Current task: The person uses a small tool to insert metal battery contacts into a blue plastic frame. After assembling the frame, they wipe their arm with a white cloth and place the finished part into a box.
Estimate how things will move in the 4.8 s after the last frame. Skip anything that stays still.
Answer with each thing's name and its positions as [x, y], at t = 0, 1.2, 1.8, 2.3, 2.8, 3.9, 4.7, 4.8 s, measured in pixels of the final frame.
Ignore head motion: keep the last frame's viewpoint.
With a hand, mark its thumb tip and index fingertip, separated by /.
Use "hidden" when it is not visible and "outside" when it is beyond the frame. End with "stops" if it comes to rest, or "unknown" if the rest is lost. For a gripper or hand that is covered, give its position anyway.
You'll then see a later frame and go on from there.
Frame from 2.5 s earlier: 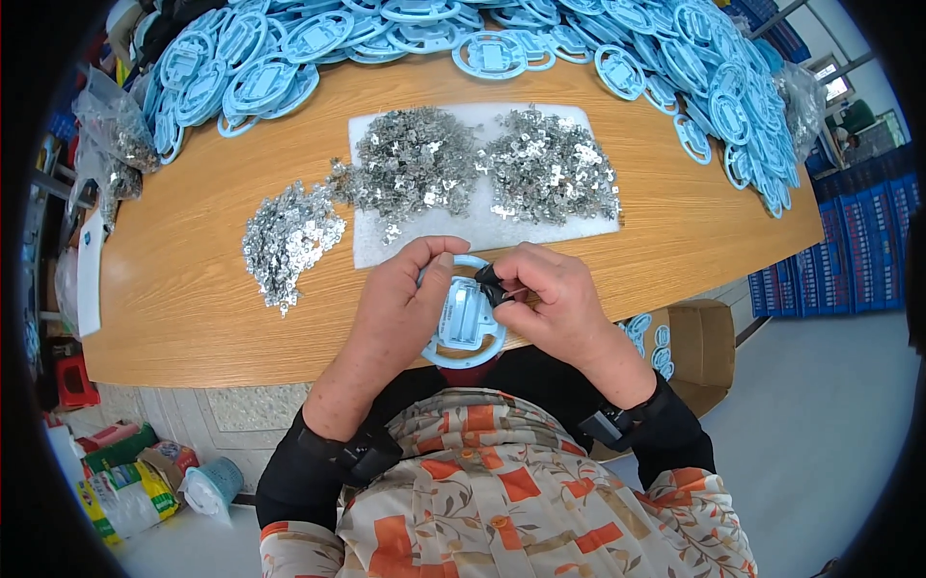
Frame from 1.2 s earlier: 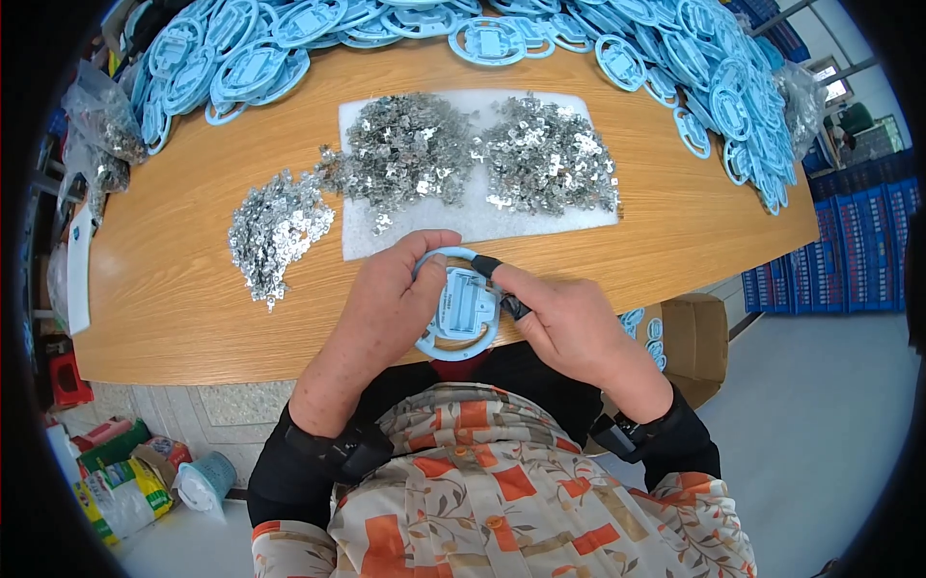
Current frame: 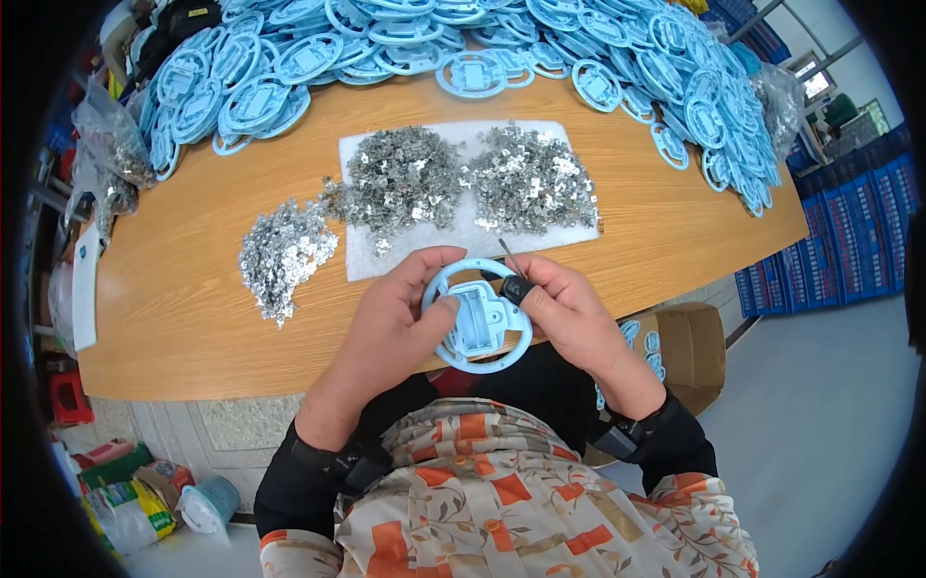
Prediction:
blue plastic steering-wheel frame: [476, 316] [483, 299] [400, 357] [381, 334] [390, 324] [406, 306] stops
small screwdriver: [514, 262] [555, 328] [437, 260] [441, 241] [447, 248] [448, 296] [432, 316] [436, 309]
left hand: [450, 293]/[465, 261] [445, 307]/[451, 262] [395, 326]/[406, 302] [377, 290]/[385, 282] [399, 284]/[398, 284] [397, 286]/[395, 262] stops
right hand: [514, 291]/[490, 272] [517, 342]/[518, 300] [434, 274]/[419, 247] [407, 269]/[412, 249] [437, 282]/[436, 268] [459, 297]/[451, 279] [437, 308]/[419, 286] [442, 302]/[426, 277]

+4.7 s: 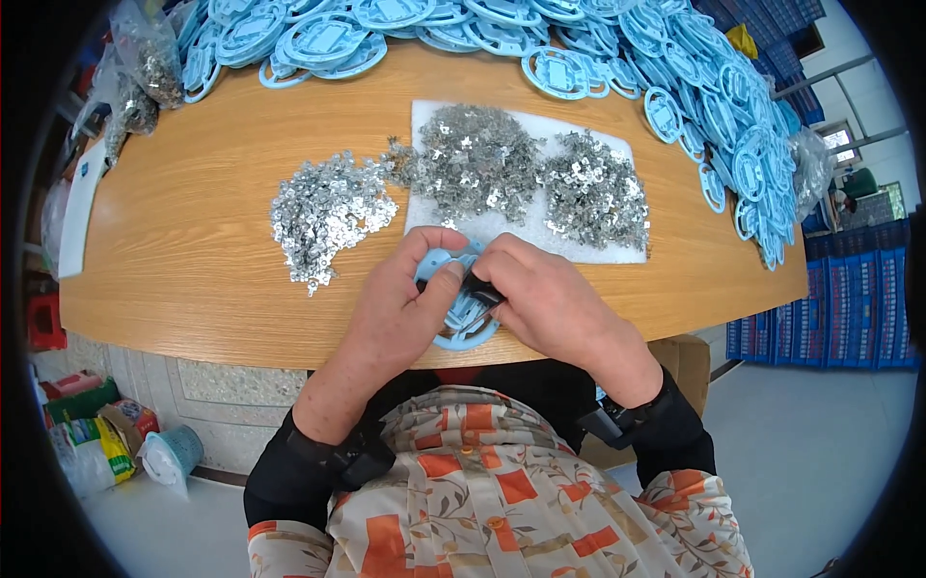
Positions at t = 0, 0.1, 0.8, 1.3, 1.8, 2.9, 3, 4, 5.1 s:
blue plastic steering-wheel frame: [459, 295] [461, 294] [463, 298] [463, 309] [465, 305] [465, 306] [465, 307] [484, 317] [438, 309]
small screwdriver: [489, 309] [494, 302] [506, 290] [517, 288] [519, 243] [507, 277] [512, 282] [561, 271] [534, 266]
left hand: [456, 267]/[457, 246] [456, 267]/[460, 251] [458, 259]/[464, 264] [463, 265]/[471, 272] [474, 280]/[473, 277] [455, 279]/[470, 260] [455, 279]/[469, 260] [467, 295]/[482, 241] [454, 285]/[493, 289]
right hand: [493, 302]/[484, 277] [500, 296]/[492, 268] [506, 279]/[505, 256] [503, 277]/[504, 253] [504, 281]/[500, 273] [508, 299]/[517, 277] [508, 300]/[517, 279] [522, 284]/[500, 289] [498, 284]/[485, 259]

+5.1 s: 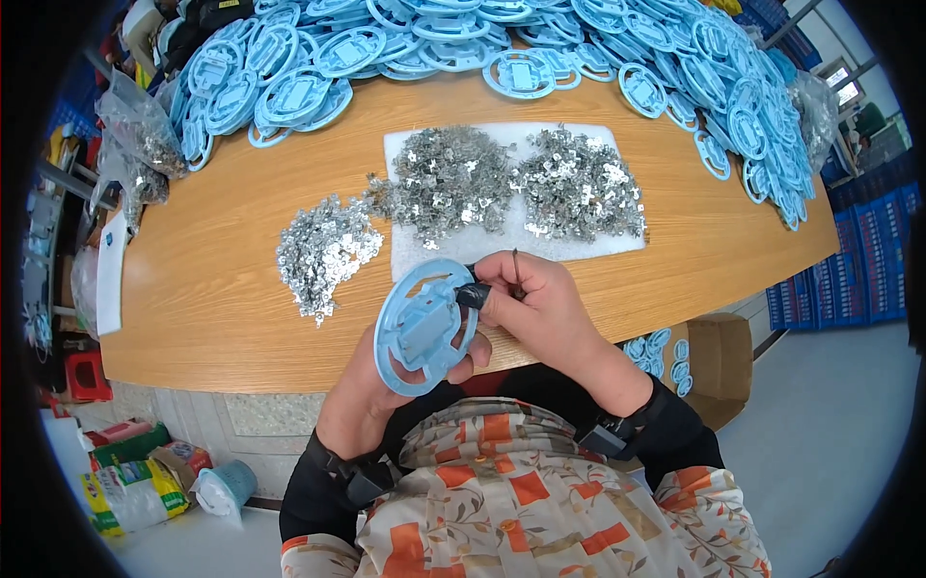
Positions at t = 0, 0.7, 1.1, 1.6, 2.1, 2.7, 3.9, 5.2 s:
blue plastic steering-wheel frame: [427, 327] [412, 372] [408, 356] [414, 344] [414, 345] [414, 344] [409, 354] [397, 353]
small screwdriver: [517, 273] [461, 228] [448, 246] [423, 240] [430, 237] [378, 236] [437, 245] [420, 263]
left hand: [433, 303]/[475, 301] [397, 350]/[403, 305] [395, 341]/[401, 309] [394, 318]/[408, 298] [392, 316]/[408, 299] [395, 314]/[410, 300] [408, 298]/[405, 298] [374, 317]/[389, 301]
right hand: [483, 295]/[468, 273] [453, 236]/[442, 211] [442, 258]/[438, 234] [440, 245]/[428, 226] [442, 246]/[434, 227] [396, 239]/[387, 225] [433, 286]/[433, 266] [449, 249]/[438, 236]

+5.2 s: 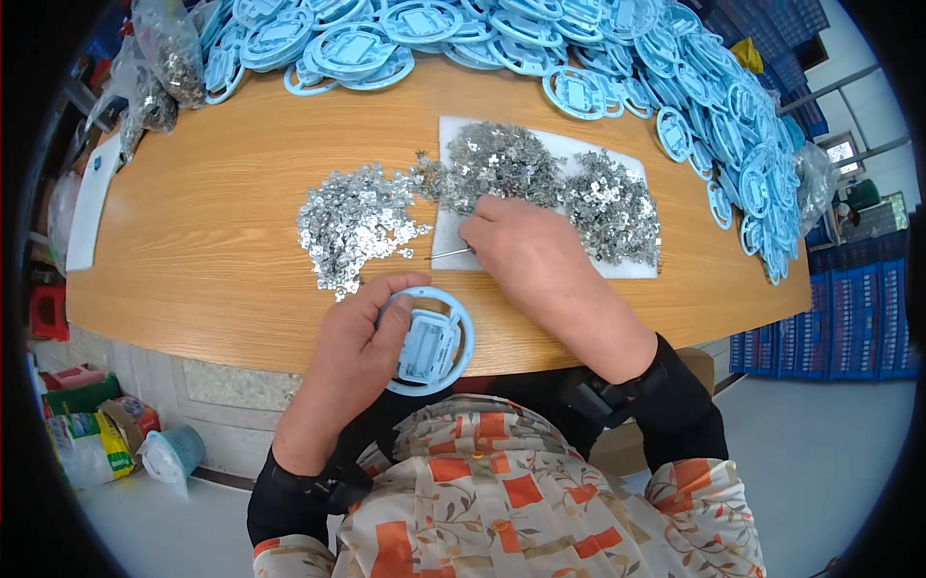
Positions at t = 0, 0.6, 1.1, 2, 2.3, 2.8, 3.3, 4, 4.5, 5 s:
blue plastic steering-wheel frame: [424, 341] [435, 316] [432, 318] [438, 318] [438, 318] [434, 316] [486, 333] [465, 340] [597, 358] hidden
small screwdriver: [457, 251] [499, 280] [458, 308] [483, 311] [480, 304] [476, 293] [500, 292] [530, 292] [686, 383] [737, 415]
left hand: [407, 299]/[422, 285] [404, 273]/[422, 264] [404, 274]/[421, 265] [407, 272]/[424, 265] [410, 274]/[428, 268] [402, 276]/[421, 267] [457, 306]/[476, 276] [485, 336]/[523, 324] [563, 353]/[572, 359] [482, 344]/[498, 332]
right hand: [491, 243]/[482, 228] [467, 295]/[462, 279] [462, 316]/[460, 296] [494, 312]/[470, 288] [496, 314]/[472, 291] [502, 311]/[495, 289] [520, 312]/[498, 299] [518, 323]/[508, 304] [638, 354]/[627, 340] [707, 392]/[713, 385]

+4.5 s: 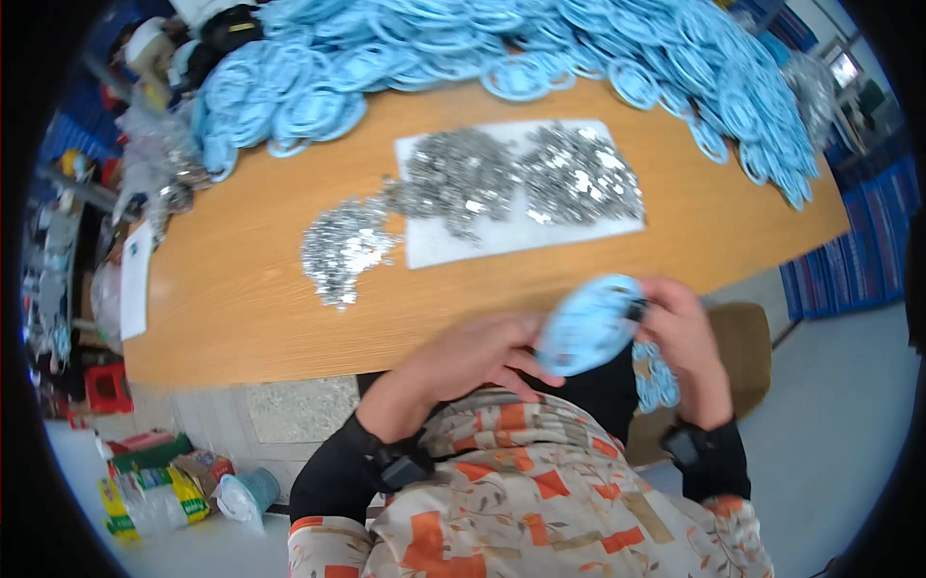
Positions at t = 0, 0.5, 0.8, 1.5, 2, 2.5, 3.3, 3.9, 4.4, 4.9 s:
small screwdriver: [718, 336] [792, 359] [762, 247] [710, 184] [721, 188] [724, 190] [699, 197] stops
white cloth tissue: hidden hidden hidden [150, 250] [143, 245] [143, 243] [148, 265] [421, 292] [417, 267] [577, 274]
white foam sheet: [136, 280] [136, 280] [136, 280] [136, 280] [124, 291] [129, 299] [131, 289] stops
left hand: [535, 324]/[560, 330] [447, 326]/[470, 315] [220, 279]/[228, 269] [143, 278]/[140, 268] [143, 262]/[146, 259] [141, 259]/[142, 261] [126, 281]/[135, 249] [373, 287]/[388, 257] [398, 258]/[423, 232] [549, 291]/[575, 258]
right hand: [632, 312]/[620, 301] [757, 343]/[763, 335] [755, 253]/[762, 237] [725, 197]/[727, 177] [730, 201]/[734, 184] [730, 203]/[734, 188] [755, 155]/[757, 131] [458, 262]/[441, 249] [516, 200]/[491, 167] [632, 75]/[603, 65]

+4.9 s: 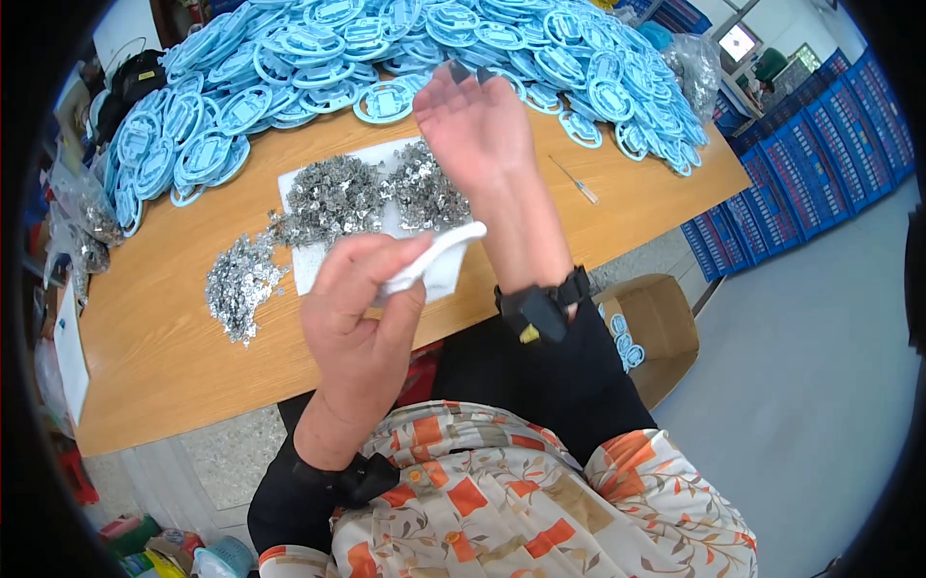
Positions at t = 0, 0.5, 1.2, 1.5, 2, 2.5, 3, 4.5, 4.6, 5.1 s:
white cloth tissue: [434, 260] [501, 295] [506, 268] [396, 260] [349, 214] [260, 426] [261, 424] [406, 239] [402, 241] [742, 174]
left hand: [411, 280]/[422, 243] [460, 341]/[509, 302] [456, 309]/[502, 272] [349, 259]/[377, 231] [282, 182]/[315, 164] [224, 165]/[248, 150] [211, 167]/[234, 152] unknown
right hand: [483, 76]/[454, 72] [471, 77]/[440, 81] [490, 66]/[457, 63] [468, 115]/[440, 127] [365, 249]/[358, 226] [303, 432]/[304, 419] [313, 421]/[312, 414] [399, 143]/[387, 142] [396, 144]/[384, 141] [409, 123]/[382, 117]

